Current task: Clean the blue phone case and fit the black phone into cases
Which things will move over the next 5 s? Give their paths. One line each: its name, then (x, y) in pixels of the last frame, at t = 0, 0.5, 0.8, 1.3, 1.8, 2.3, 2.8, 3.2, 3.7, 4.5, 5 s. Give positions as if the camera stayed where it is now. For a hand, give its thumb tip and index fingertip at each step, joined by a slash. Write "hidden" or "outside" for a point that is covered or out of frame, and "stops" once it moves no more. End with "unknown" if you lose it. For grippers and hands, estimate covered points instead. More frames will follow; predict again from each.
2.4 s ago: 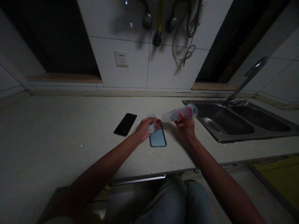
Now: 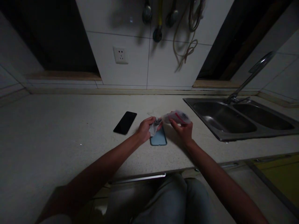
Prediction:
white and pink squeeze tube: (177, 118) (168, 126) (178, 115) (188, 111) stops
white cleaning wipe: (155, 127) (154, 126) (154, 120) (148, 119) (150, 120) (159, 119) (166, 120) (167, 118) (166, 120) (161, 119) (160, 128)
blue phone case: (158, 135) (158, 135) (158, 135) (158, 135) (158, 135) (158, 135) (158, 135) (158, 135) (159, 131) (167, 131) (155, 120)
left hand: (156, 119)/(157, 120) (156, 116)/(155, 119) (153, 114)/(153, 117) (149, 109)/(148, 116) (150, 110)/(151, 113) (152, 112)/(155, 115) (138, 121)/(127, 112) (136, 120)/(126, 115) (152, 127)/(151, 124) (160, 124)/(160, 122) (147, 118)/(146, 116)
right hand: (169, 120)/(172, 115) (163, 128)/(163, 119) (172, 117)/(176, 111) (181, 113)/(184, 114) (164, 124)/(164, 115) (162, 114)/(161, 116) (168, 113)/(170, 114) (166, 114)/(167, 114) (163, 115)/(165, 115) (160, 122)/(155, 118) (161, 132)/(157, 132)

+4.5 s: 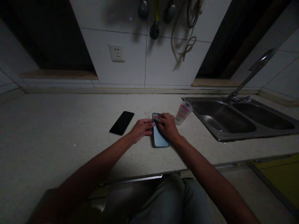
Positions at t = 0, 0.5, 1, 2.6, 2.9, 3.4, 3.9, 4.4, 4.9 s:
white cleaning wipe: (157, 119) (157, 128) (161, 123) (165, 115) (147, 117) (150, 120) (154, 122) (154, 125) (154, 128)
blue phone case: (160, 133) (148, 120) (156, 137) (151, 130) (150, 134) (148, 125) (151, 128) (151, 127) (150, 124)
left hand: (156, 124)/(157, 122) (143, 118)/(143, 116) (153, 129)/(154, 128) (153, 123)/(160, 122) (148, 117)/(158, 117) (144, 114)/(155, 114) (146, 115)/(156, 115) stops
right hand: (157, 122)/(152, 118) (157, 132)/(154, 133) (163, 124)/(158, 120) (169, 111)/(164, 108) (148, 130)/(143, 118) (146, 137)/(139, 126) (152, 125)/(149, 123) (148, 130)/(146, 128) (144, 147)/(142, 147)

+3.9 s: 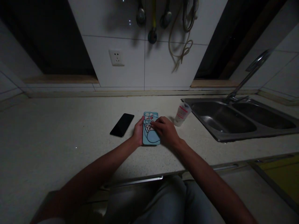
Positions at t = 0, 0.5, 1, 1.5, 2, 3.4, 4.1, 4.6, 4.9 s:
white cleaning wipe: (153, 124) (153, 126) (154, 129) (154, 132) (164, 125) (160, 129) (163, 123) (152, 116) (148, 124)
blue phone case: (150, 129) (150, 129) (150, 126) (146, 125) (147, 131) (145, 146) stops
black phone with white back: (122, 125) (122, 125) (122, 125) (122, 125) (122, 125) (125, 125) (144, 124) (154, 134) (150, 124)
left hand: (145, 117)/(155, 116) (147, 116)/(157, 117) (145, 116)/(157, 117) (142, 115)/(153, 114) (156, 124)/(148, 116) (134, 126)/(128, 120) (140, 112)/(151, 117) (147, 114)/(163, 123) (139, 114)/(158, 121)
right hand: (152, 126)/(149, 125) (148, 131)/(146, 130) (144, 149)/(142, 148) (157, 133)/(157, 134) (165, 113)/(168, 115) (156, 121)/(158, 120) (163, 115)/(166, 119) (156, 122)/(151, 117) (148, 140)/(141, 131)

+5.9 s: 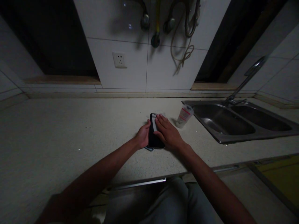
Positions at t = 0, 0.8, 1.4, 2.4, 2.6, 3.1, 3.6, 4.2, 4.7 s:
white cleaning wipe: (156, 122) (155, 125) (153, 127) (154, 123) (153, 133) (158, 130) (155, 131) (149, 133) (143, 118)
black phone with white back: (156, 132) (156, 129) (154, 124) (152, 128) (151, 124) (151, 122) (148, 122) (147, 131) (151, 138)
left hand: (151, 120)/(162, 121) (147, 117)/(162, 119) (142, 117)/(161, 122) (146, 118)/(158, 118) (143, 117)/(155, 116) (143, 116)/(155, 116) (143, 116)/(152, 117) (137, 113)/(158, 116) (147, 117)/(161, 119)
right hand: (154, 133)/(153, 120) (153, 138)/(152, 125) (148, 144)/(143, 135) (156, 132)/(154, 119) (156, 145)/(152, 131) (160, 135)/(160, 126) (157, 139)/(154, 130) (154, 140)/(151, 134) (149, 127)/(140, 120)

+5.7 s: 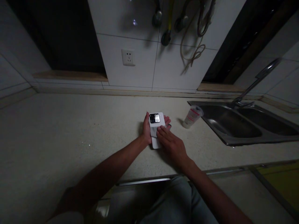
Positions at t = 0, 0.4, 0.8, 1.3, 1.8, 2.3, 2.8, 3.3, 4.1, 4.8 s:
white cleaning wipe: (155, 132) (165, 144) (168, 145) (167, 121) (168, 111) (152, 134) (159, 132) (162, 132) (154, 138) (176, 138)
black phone with white back: (157, 129) (159, 131) (159, 131) (163, 135) (165, 124) (153, 123) (153, 125) (154, 126) (155, 127) (150, 122)
left hand: (148, 113)/(165, 115) (149, 114)/(166, 116) (149, 114)/(165, 115) (155, 116)/(171, 122) (161, 116)/(160, 112) (143, 110)/(157, 115) (145, 113)/(157, 115) (147, 115)/(158, 116) (147, 115)/(158, 119) (151, 108)/(152, 115)
right hand: (162, 140)/(154, 134) (174, 153)/(166, 146) (172, 142)/(167, 139) (168, 127)/(169, 115) (170, 117)/(170, 106) (158, 144)/(149, 136) (162, 144)/(155, 141) (168, 139)/(161, 134) (159, 139)/(155, 139) (177, 123)/(175, 123)

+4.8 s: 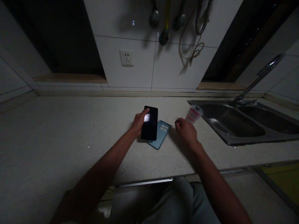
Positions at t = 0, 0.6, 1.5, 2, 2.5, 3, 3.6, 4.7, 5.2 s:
white cleaning wipe: (175, 140) (198, 140) stops
blue phone case: (160, 135) (162, 133) (163, 132) (157, 146) (153, 137) (152, 132) (152, 143) (150, 146) (150, 146)
black phone with white back: (149, 123) (151, 130) (155, 131) (157, 131) (157, 125) (158, 125) (154, 128) (151, 133) (151, 133)
left hand: (150, 109)/(151, 115) (152, 118)/(152, 120) (154, 122)/(156, 120) (159, 122)/(154, 114) (154, 117)/(152, 118) (152, 115)/(151, 119) (152, 115)/(149, 124) (142, 120)/(141, 123) (146, 119)/(143, 124)
right hand: (177, 123)/(175, 123) (167, 126)/(169, 125) (163, 125)/(162, 124) (164, 126)/(163, 118) (157, 136)/(164, 121) (156, 140)/(160, 129) (158, 134)/(159, 136) (167, 129)/(167, 132) (166, 130)/(166, 131)

